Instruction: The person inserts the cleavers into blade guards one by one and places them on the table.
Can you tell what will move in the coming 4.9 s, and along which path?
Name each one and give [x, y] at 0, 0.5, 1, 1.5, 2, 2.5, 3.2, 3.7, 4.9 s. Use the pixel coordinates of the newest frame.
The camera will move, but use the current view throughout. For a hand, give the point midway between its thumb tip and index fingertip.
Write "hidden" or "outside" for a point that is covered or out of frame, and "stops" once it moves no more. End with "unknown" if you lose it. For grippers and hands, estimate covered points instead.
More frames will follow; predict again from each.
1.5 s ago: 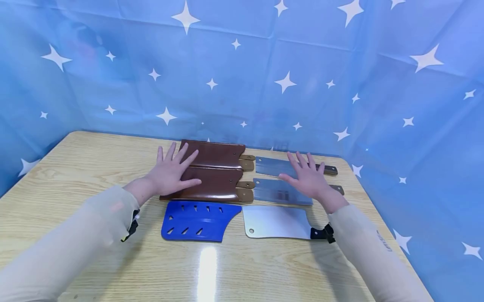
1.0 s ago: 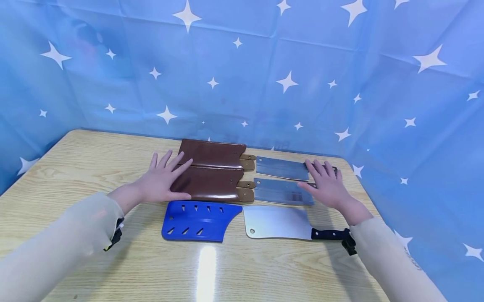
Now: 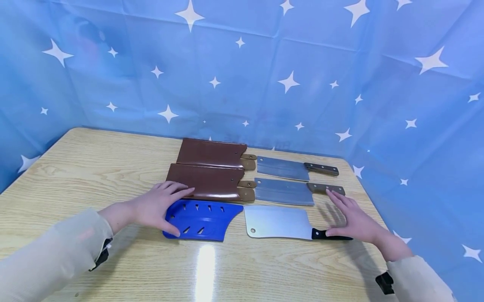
blue plastic blade guard: [199, 221] [199, 221] [201, 223] [201, 217] [203, 206] [204, 205] [206, 206] [205, 204] [209, 208]
black-handled cleaver: [290, 224] [290, 224] [291, 222] [293, 216] [290, 205] [290, 204] [290, 205] [290, 205] [283, 206]
left hand: [194, 211] [194, 217] [192, 225] [190, 220] [191, 210] [194, 210] stops
right hand: [332, 211] [331, 224] [334, 234] [339, 231] [338, 221] [338, 221] [338, 222] [339, 221] [332, 218]

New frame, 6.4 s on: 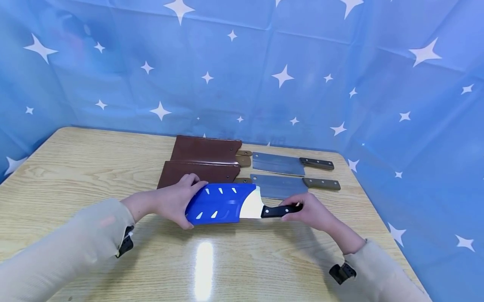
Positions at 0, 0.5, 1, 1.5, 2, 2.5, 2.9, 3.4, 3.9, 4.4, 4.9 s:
blue plastic blade guard: [218, 203] [216, 206] [216, 202] [213, 201] [219, 201] [216, 215] [215, 220] stops
black-handled cleaver: [241, 202] [240, 206] [241, 201] [241, 201] [241, 201] [239, 214] [238, 219] stops
left hand: [207, 204] [205, 206] [206, 204] [201, 201] [206, 203] [204, 219] [202, 224] [198, 198] [195, 175] [194, 172] [193, 179]
right hand: [287, 214] [286, 217] [288, 212] [289, 212] [287, 213] [289, 224] [288, 229] [299, 210] [321, 184] [326, 176] [326, 185]

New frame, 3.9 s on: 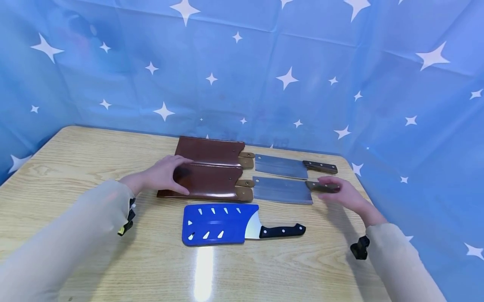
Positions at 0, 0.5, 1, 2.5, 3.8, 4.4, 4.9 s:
brown leather blade sheath: [206, 182] [206, 182] [209, 177] [212, 178] [220, 181] [225, 179] [228, 178]
cleaver with light wooden handle: [293, 190] [293, 190] [292, 190] [294, 185] [276, 182] [265, 179] [258, 179]
left hand: [197, 176] [196, 173] [196, 180] [199, 179] [208, 179] [213, 178] [215, 176]
right hand: [325, 187] [330, 180] [329, 189] [340, 186] [319, 178] [306, 173] [295, 171]

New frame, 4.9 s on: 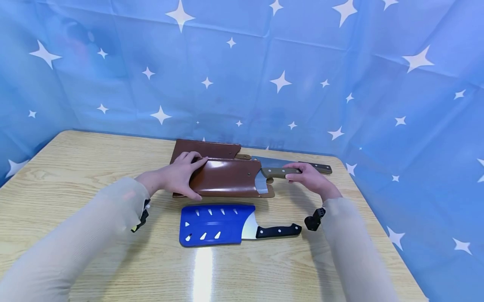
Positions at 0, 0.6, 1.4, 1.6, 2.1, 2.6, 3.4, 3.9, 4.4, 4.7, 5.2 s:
brown leather blade sheath: [223, 178] [225, 177] [220, 184] [220, 185] [218, 187] stops
cleaver with light wooden handle: [253, 180] [249, 178] [245, 183] [243, 185] stops
left hand: [211, 177] [215, 177] [211, 185] [210, 186] [209, 187] [203, 158] [205, 143] [203, 151] [192, 158] [189, 159] [187, 156]
right hand: [290, 172] [280, 173] [271, 179] [270, 181] [271, 182] [289, 168] [319, 162] [317, 167] [323, 171] [325, 170] [332, 170]

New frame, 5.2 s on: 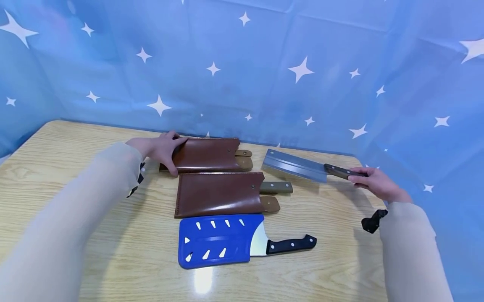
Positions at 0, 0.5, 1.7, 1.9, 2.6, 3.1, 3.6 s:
brown leather blade sheath: [206, 155] [216, 150] [231, 157] [232, 157] [239, 159] [245, 156] [248, 154]
cleaver with dark wooden handle: [306, 168] [307, 162] [286, 162] [283, 162] [277, 161] [273, 159] [273, 155]
left hand: [189, 154] [199, 149] [212, 154] [214, 155] [220, 157] [226, 153] [229, 152]
right hand: [353, 174] [357, 164] [333, 158] [329, 157] [320, 155] [313, 151] [301, 149]

